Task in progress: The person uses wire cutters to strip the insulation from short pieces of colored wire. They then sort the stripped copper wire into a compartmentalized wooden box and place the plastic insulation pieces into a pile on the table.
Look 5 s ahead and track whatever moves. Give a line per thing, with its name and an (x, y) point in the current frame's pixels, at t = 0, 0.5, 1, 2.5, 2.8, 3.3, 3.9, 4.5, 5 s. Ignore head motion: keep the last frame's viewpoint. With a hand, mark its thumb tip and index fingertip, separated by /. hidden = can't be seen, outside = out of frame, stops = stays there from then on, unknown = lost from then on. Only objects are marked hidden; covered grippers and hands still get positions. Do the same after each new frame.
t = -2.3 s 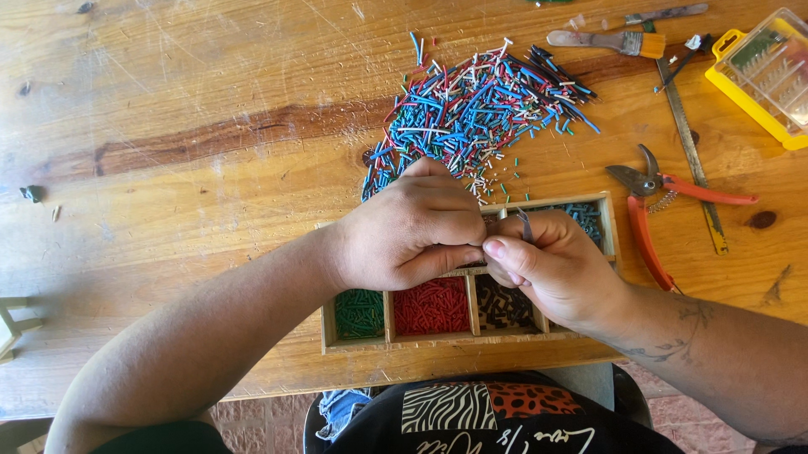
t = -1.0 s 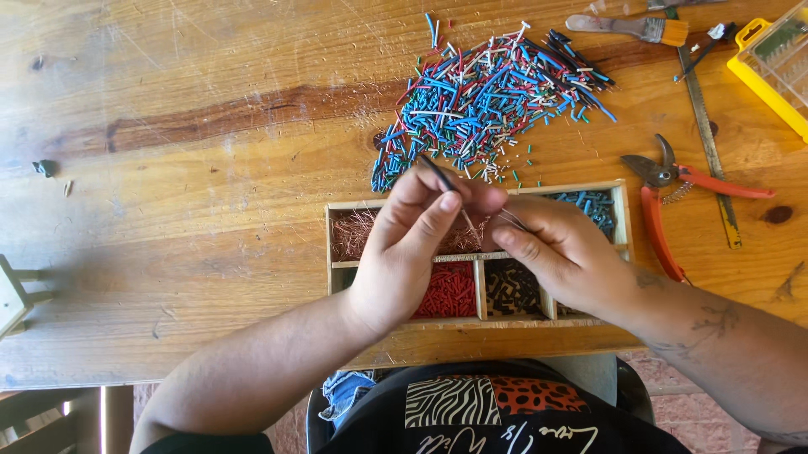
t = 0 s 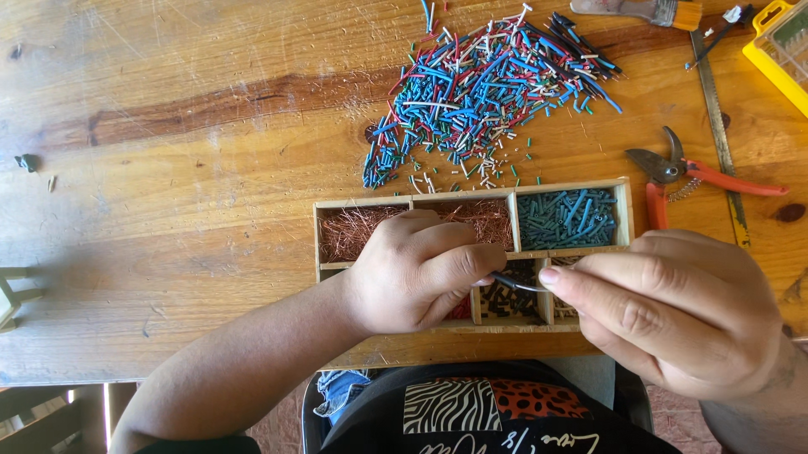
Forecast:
metal tweezers: (550, 280) (533, 246) (622, 118) (626, 136) stops
short black insulated wire piece: (510, 281) (503, 246) (497, 203) (492, 261) (480, 255) hidden hidden hidden hidden
bare copper wire core: hidden hidden hidden (461, 244) (457, 230) hidden hidden hidden (500, 248)
left hand: (487, 278)/(498, 257) (467, 248)/(488, 230) (482, 219)/(482, 210) (438, 235)/(442, 246) (467, 256)/(481, 244) (483, 269)/(480, 259) (502, 261)/(483, 258) (503, 261)/(472, 262) (498, 253)/(448, 262)
right hand: (576, 290)/(552, 275) (556, 262)/(531, 239) (638, 128)/(629, 109) (492, 275)/(531, 272) (474, 266)/(486, 256) (487, 268)/(511, 285) (505, 255)/(509, 276) (511, 246)/(505, 281) (507, 243)/(501, 278)

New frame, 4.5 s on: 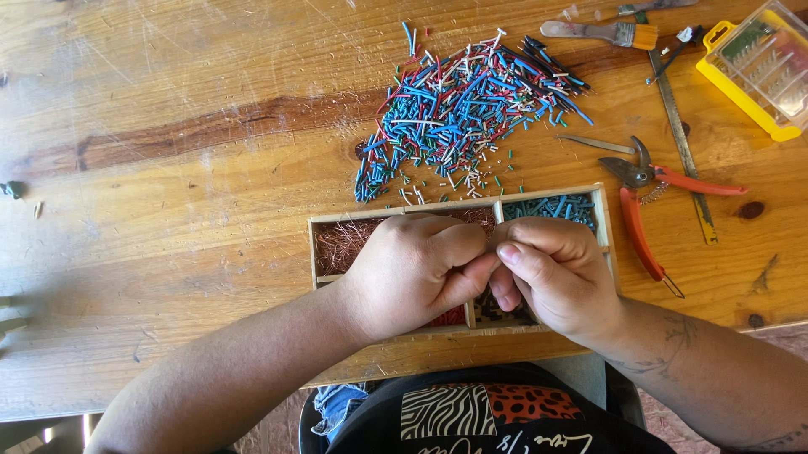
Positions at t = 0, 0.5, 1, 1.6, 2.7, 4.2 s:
orange-handled cutters: (645, 185) (645, 185) (645, 185) (645, 185) (645, 185) (541, 347)
short black insulated wire piece: hidden hidden hidden hidden (500, 265) (492, 302)
bare copper wire core: hidden (492, 249) (489, 261) (457, 225) hidden (445, 217)
left hand: (495, 262)/(466, 265) (490, 255)/(443, 266) (476, 249)/(423, 239) (416, 234)/(393, 227) (496, 272)/(492, 256) (495, 300)/(481, 305)
right hand: (502, 247)/(498, 282) (498, 245)/(494, 278) (514, 271)/(507, 310) (475, 241)/(487, 240) (509, 273)/(509, 259) (584, 394)/(525, 345)

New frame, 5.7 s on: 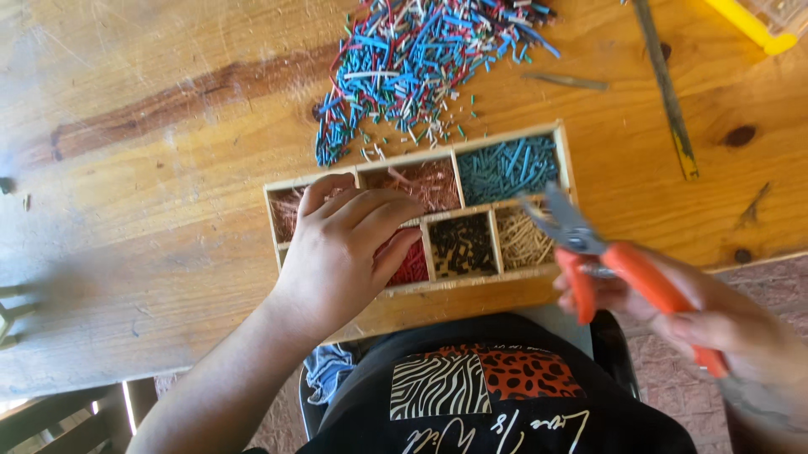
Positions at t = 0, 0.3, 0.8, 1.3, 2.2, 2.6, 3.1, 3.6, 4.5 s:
orange-handled cutters: (593, 255) (647, 79) (621, 68) (637, 85) (412, 289) (430, 274) (438, 275) (448, 281) (441, 288)
short black insulated wire piece: hidden hidden hidden (468, 30) (387, 209) (402, 212) (393, 211) (375, 197) (387, 207)
left hand: (415, 226)/(420, 211) (437, 122)/(444, 108) (484, 23)/(483, 19) (463, 60)/(456, 38) (389, 215)/(375, 213) (399, 215)/(394, 208) (399, 213)/(391, 208) (371, 198)/(374, 182) (388, 211)/(392, 201)
right hand: (655, 327)/(566, 254) (620, 164)/(686, 69) (587, 154)/(651, 69) (596, 152)/(668, 73) (465, 337)/(434, 273) (475, 325)/(446, 251) (487, 324)/(447, 257) (512, 333)/(454, 276) (497, 329)/(452, 285)

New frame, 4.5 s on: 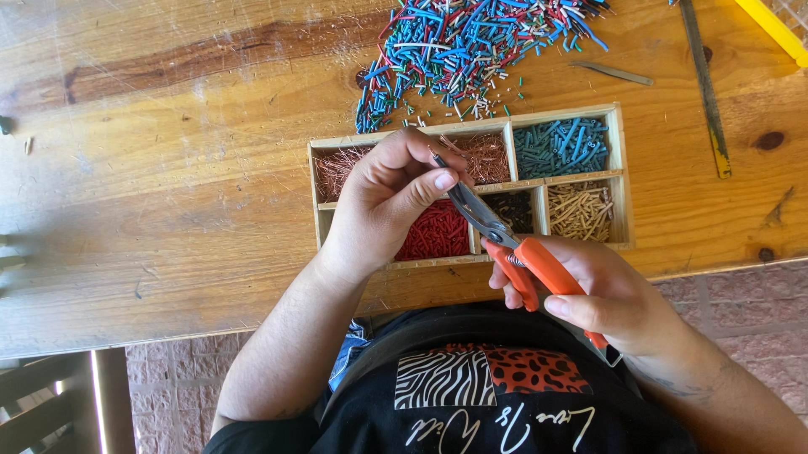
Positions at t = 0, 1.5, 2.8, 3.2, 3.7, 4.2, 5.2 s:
orange-handled cutters: (515, 251) (508, 242) (544, 195) (516, 205) (509, 233) stops
short black insulated wire piece: (448, 173) (444, 163) (449, 113) (430, 123) (437, 136) (442, 157) (446, 168)
left hand: (450, 176)/(453, 168) (441, 164)/(434, 175) (454, 110)/(459, 130) (432, 121)/(429, 115) (419, 119)/(419, 116) (440, 148)/(447, 150) (438, 155)/(434, 161)
right hand: (547, 306)/(492, 265) (538, 292)/(483, 254) (584, 247)/(513, 200) (553, 250)/(490, 210) (542, 284)/(494, 251) (547, 282)/(501, 257) (538, 286)/(490, 245)

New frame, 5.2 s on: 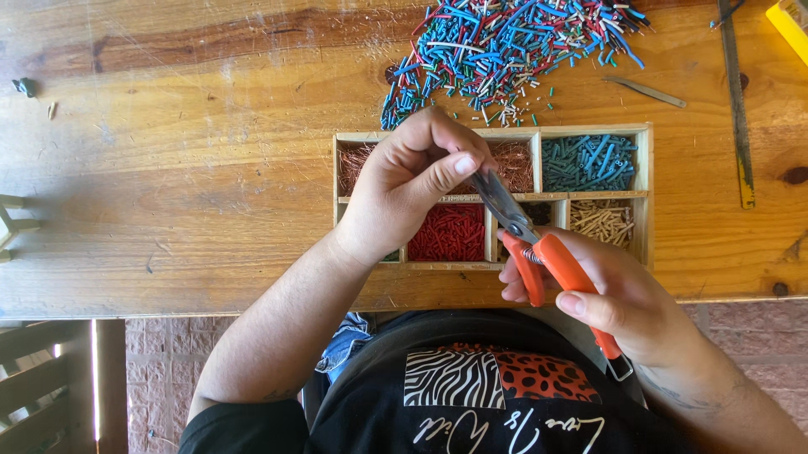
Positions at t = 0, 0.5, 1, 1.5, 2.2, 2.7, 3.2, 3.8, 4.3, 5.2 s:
orange-handled cutters: (529, 245) (528, 248) (522, 252) (522, 248) (523, 240) (526, 240) (530, 240) (538, 226) (560, 213) (522, 266)
short black insulated wire piece: (477, 174) (475, 182) (469, 189) (472, 183) (471, 172) (474, 171) (477, 169) (456, 128) (519, 178) (464, 146)
left hand: (471, 160)/(466, 165) (472, 171)/(464, 175) (470, 175)/(458, 184) (470, 164)/(459, 175) (467, 159)/(469, 169) (464, 161)/(466, 159) (469, 160)/(479, 158) (432, 110)/(437, 107) (499, 188)/(511, 152) (461, 159)/(458, 132)
right hand: (555, 300)/(508, 253) (556, 302)/(506, 257) (550, 302)/(508, 277) (548, 295)/(513, 282) (547, 288)/(501, 260) (550, 291)/(510, 271) (553, 288)/(511, 265) (568, 282)/(508, 229) (580, 281)/(532, 212) (546, 326)/(504, 269)

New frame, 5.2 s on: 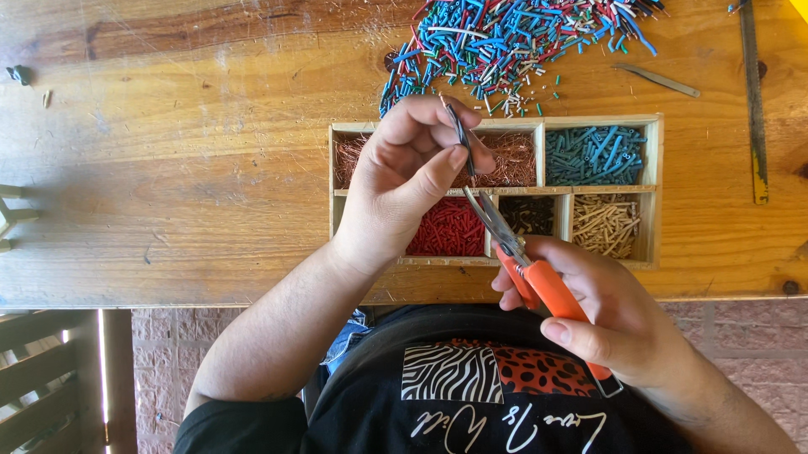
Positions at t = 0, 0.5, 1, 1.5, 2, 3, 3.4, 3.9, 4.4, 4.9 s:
orange-handled cutters: (523, 265) (524, 248) (523, 247) (525, 247) (522, 248) (521, 244) (522, 236) (524, 237) (524, 231) (535, 211)
short black insulated wire piece: (462, 140) (468, 150) (468, 149) (470, 150) (469, 153) (466, 151) (470, 150) (472, 155) (477, 148) (488, 129)
left hand: (459, 154)/(456, 126) (466, 147)/(455, 142) (469, 156)/(461, 153) (470, 157)/(470, 152) (470, 165)/(465, 156) (467, 158)/(460, 160) (462, 136)/(462, 130) (466, 143)/(459, 136) (471, 131)/(470, 128) (482, 112)/(479, 105)
right hand: (545, 327)/(504, 267) (544, 310)/(506, 247) (549, 307)/(502, 264) (549, 303)/(501, 258) (544, 306)/(500, 259) (543, 300)/(513, 285) (543, 288)/(504, 259) (545, 296)/(504, 261) (547, 283)/(508, 260) (566, 271)/(508, 217)

